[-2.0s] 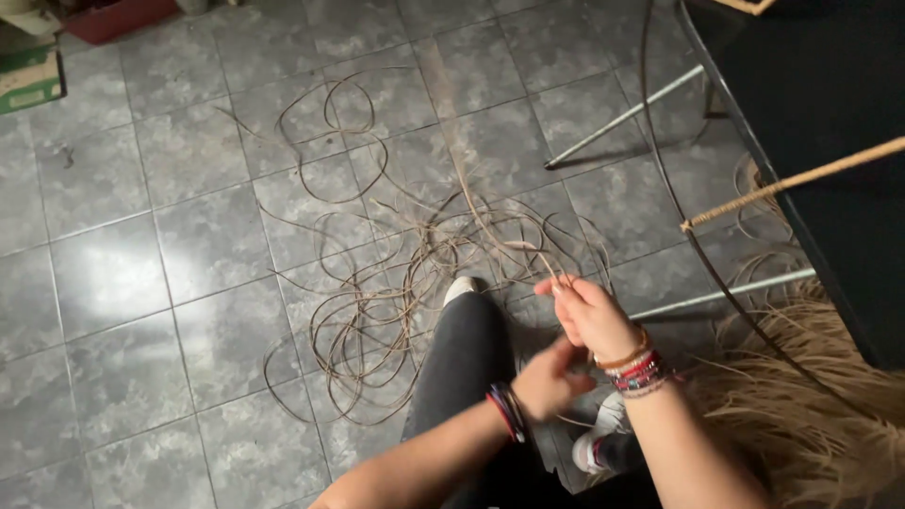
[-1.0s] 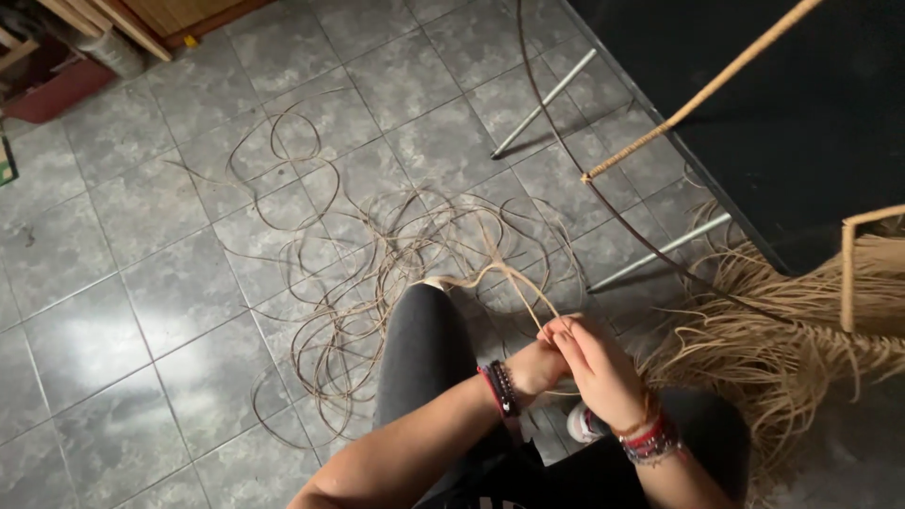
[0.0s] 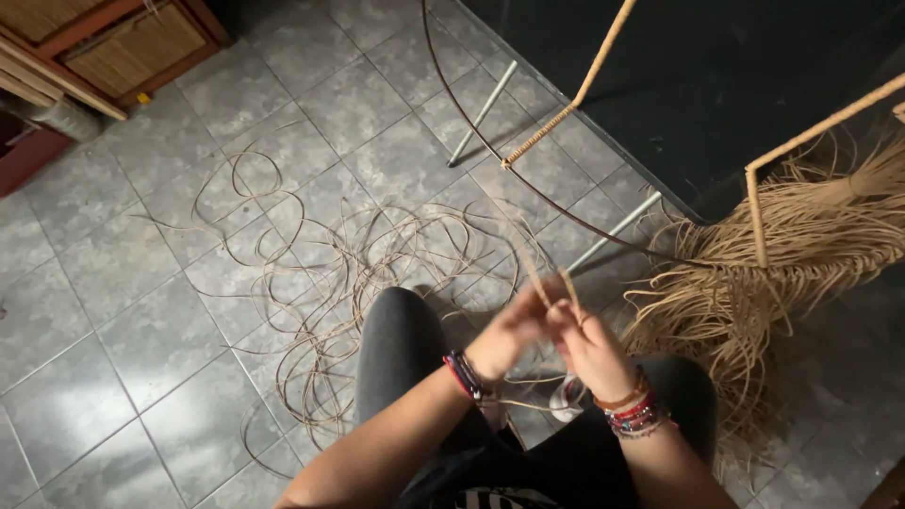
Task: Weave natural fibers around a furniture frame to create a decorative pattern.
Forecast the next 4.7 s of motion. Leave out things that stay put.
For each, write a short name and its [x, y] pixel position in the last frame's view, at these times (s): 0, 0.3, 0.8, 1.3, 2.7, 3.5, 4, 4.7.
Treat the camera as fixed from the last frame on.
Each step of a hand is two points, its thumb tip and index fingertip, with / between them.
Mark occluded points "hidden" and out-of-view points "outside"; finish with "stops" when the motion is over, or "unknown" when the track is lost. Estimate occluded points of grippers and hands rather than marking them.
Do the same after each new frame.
tan fiber strand: [552, 308] [548, 335] [604, 344] [593, 351] [601, 356] [567, 331] [580, 351] [542, 329]
left hand: [562, 336]/[578, 282] [532, 267]/[557, 288] [565, 311]/[576, 298] [620, 328]/[618, 352] [623, 406]/[614, 349] [474, 305]/[471, 333] [574, 355]/[553, 356] [471, 298]/[469, 301]
right hand: [555, 306]/[554, 333] [573, 316]/[553, 303] [596, 309]/[591, 334] [560, 366]/[561, 382] [618, 382]/[612, 370] [691, 371]/[687, 369] [646, 350]/[638, 318] [614, 394]/[621, 395]

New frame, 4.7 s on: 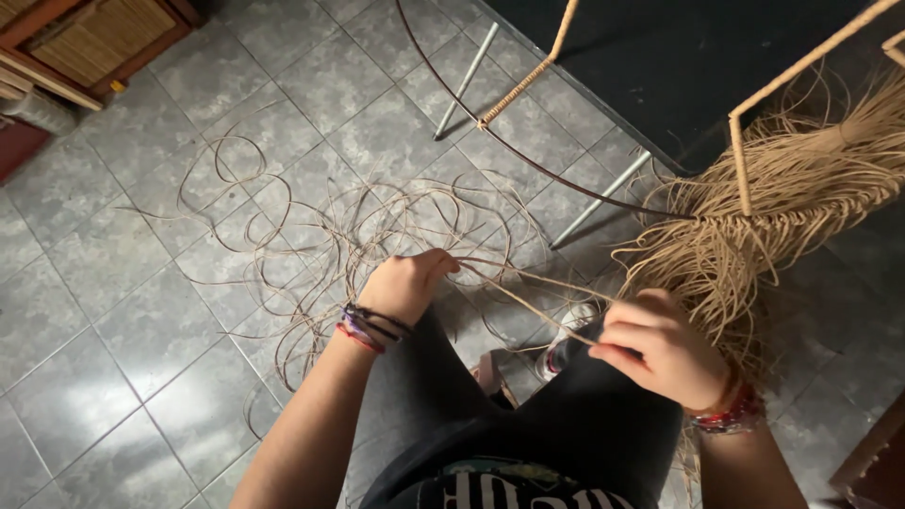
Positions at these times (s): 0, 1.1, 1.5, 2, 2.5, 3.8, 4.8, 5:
tan fiber strand: [523, 290] [589, 248] [598, 241] [615, 261] [628, 231] [606, 247] [605, 256] [611, 262]
left hand: [452, 264]/[451, 267] [556, 207]/[549, 167] [563, 248]/[598, 202] [611, 288]/[596, 287] [637, 216]/[638, 191] [591, 322]/[599, 326] [592, 331]/[571, 335] [540, 312]/[526, 302]
right hand: [596, 349]/[603, 349] [666, 258]/[655, 249] [638, 193]/[633, 195] [629, 262]/[603, 253] [633, 244]/[633, 238] [624, 237]/[622, 242] [632, 242]/[628, 244] [639, 242]/[631, 241]

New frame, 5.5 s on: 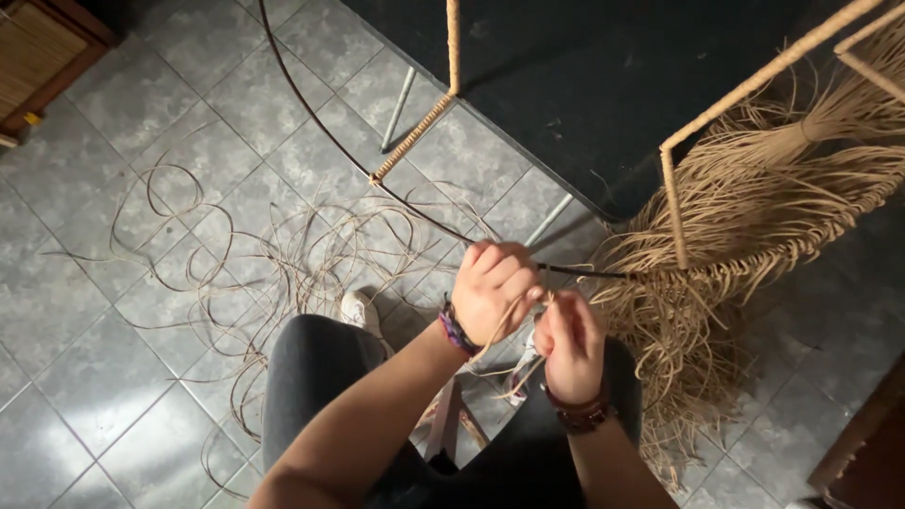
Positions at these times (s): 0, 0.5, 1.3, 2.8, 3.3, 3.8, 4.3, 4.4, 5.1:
tan fiber strand: [544, 298] [530, 281] [518, 313] [619, 289] hidden hidden hidden hidden hidden
bunch of tan fiber fringe: [679, 332] [679, 332] [679, 332] [690, 341] [748, 372] [720, 368] [652, 328] stops
left hand: [543, 292]/[530, 286] [520, 204]/[518, 205] [514, 327]/[531, 338] [662, 309]/[645, 261] [648, 262]/[668, 281] [641, 314]/[642, 317] [440, 366]/[451, 358] [379, 356]/[394, 351] [311, 303]/[317, 295]
right hand: [558, 307]/[549, 303] [542, 323]/[542, 328] [527, 346]/[524, 345] [662, 340]/[616, 292] outside [856, 441]/[826, 420] [571, 383]/[571, 357] [552, 380]/[551, 350] [386, 288]/[384, 279]

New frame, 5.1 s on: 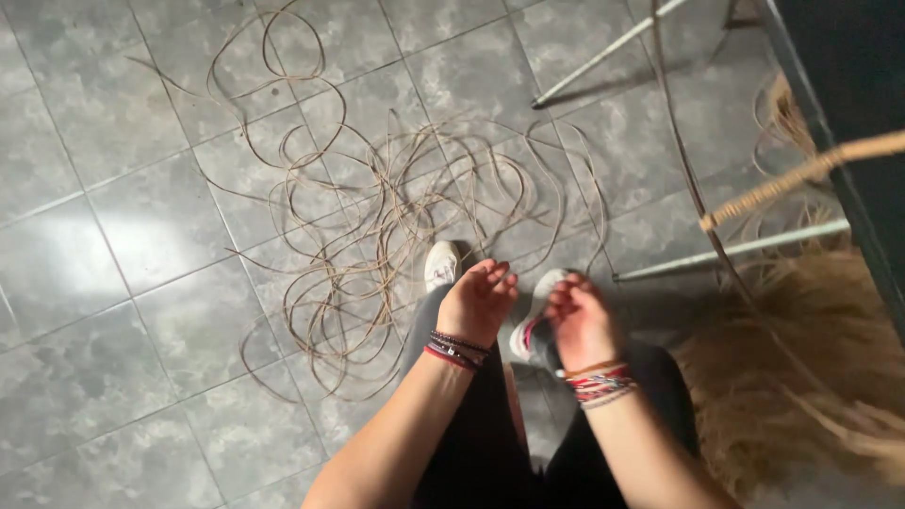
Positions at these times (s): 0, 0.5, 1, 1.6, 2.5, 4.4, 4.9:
tan fiber strand: hidden hidden [460, 195] [378, 227] [622, 442] [705, 475] [687, 472]
left hand: [485, 268]/[493, 262] [444, 207]/[450, 203] [447, 216]/[472, 232] [363, 216]/[382, 222] [567, 388]/[587, 417] [715, 447]/[720, 485] [699, 439]/[713, 467]
right hand: [573, 288]/[571, 276] [499, 214]/[500, 213] [459, 193]/[464, 214] [582, 266]/[554, 284] [669, 447]/[633, 449] outside/[701, 492] [731, 507]/[698, 494]

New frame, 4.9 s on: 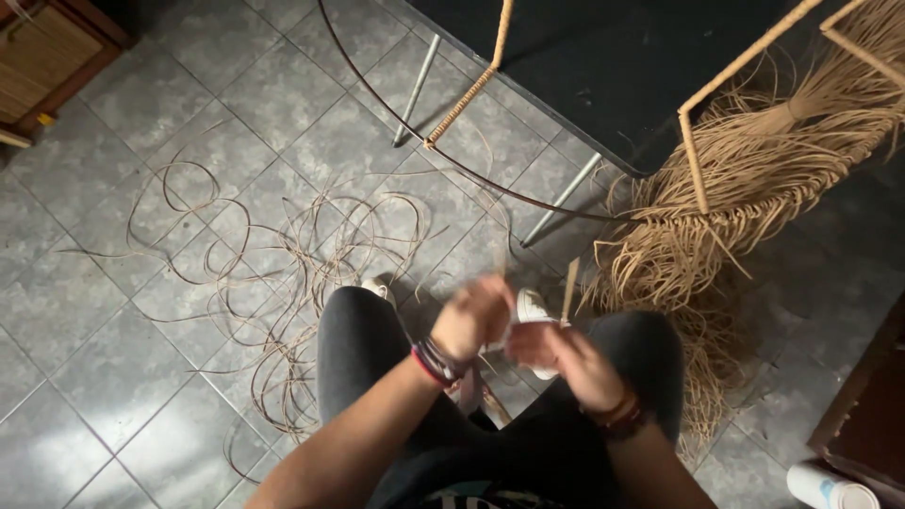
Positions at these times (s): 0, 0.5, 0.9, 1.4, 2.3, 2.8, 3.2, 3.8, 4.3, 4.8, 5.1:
tan fiber strand: [505, 314] [511, 291] [537, 304] [540, 317] [579, 316] [554, 290] [540, 286] [530, 286] [570, 301] [556, 277] [578, 285]
left hand: [494, 284]/[512, 299] [510, 258]/[528, 265] [528, 290]/[538, 310] [550, 284]/[577, 285] [586, 345]/[584, 303] [475, 286]/[467, 267] [488, 293]/[473, 280] [465, 285]/[458, 279] [534, 298]/[525, 298] [498, 260]/[486, 262] [531, 283]/[524, 232]
right hand: [548, 324]/[532, 331] [538, 335]/[529, 352] [513, 286]/[494, 288] [536, 333]/[525, 362] [599, 321]/[590, 319] [640, 322]/[636, 323] [646, 318]/[640, 308] [655, 324]/[654, 321] [646, 342]/[643, 334] [662, 328]/[660, 332] [639, 282]/[634, 275]

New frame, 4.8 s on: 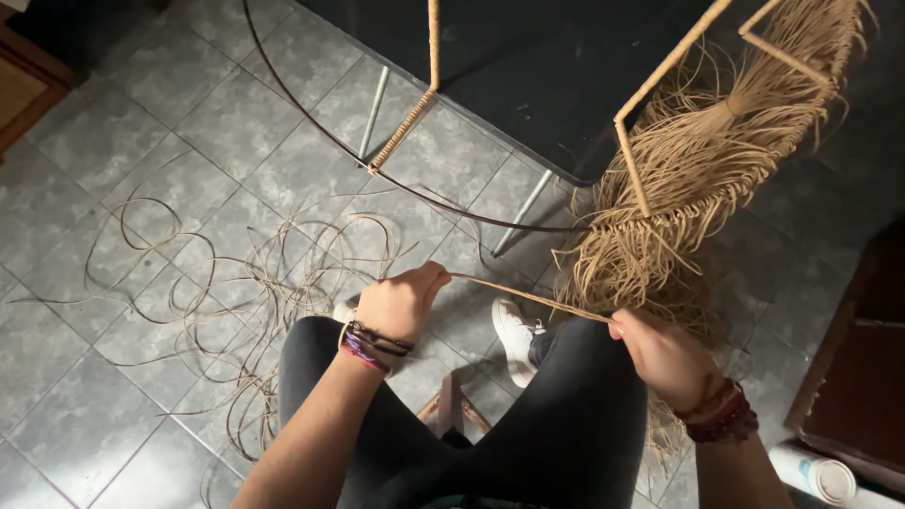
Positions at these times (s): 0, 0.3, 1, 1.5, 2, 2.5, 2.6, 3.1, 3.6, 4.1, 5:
tan fiber strand: [509, 290] [529, 297] [507, 244] [497, 251] [515, 232] [520, 267] [515, 268] [520, 266] [515, 271] [520, 274] [526, 264]
left hand: [448, 279]/[437, 281] [478, 301]/[467, 251] [518, 246]/[508, 229] [533, 271]/[534, 267] [541, 228]/[537, 228] [516, 320]/[513, 322] [500, 317]/[506, 326] [529, 295]/[537, 296] [497, 416]/[505, 414] [538, 339]/[550, 327] [544, 296]/[533, 306]
right hand: [616, 331]/[616, 336] [585, 290]/[581, 283] [526, 220]/[531, 205] [531, 296]/[544, 275] [553, 262]/[549, 252] [532, 276]/[534, 270] [527, 272]/[533, 266] [528, 272]/[531, 271] [535, 281]/[529, 270] [536, 280]/[532, 269] [538, 268]/[531, 261]

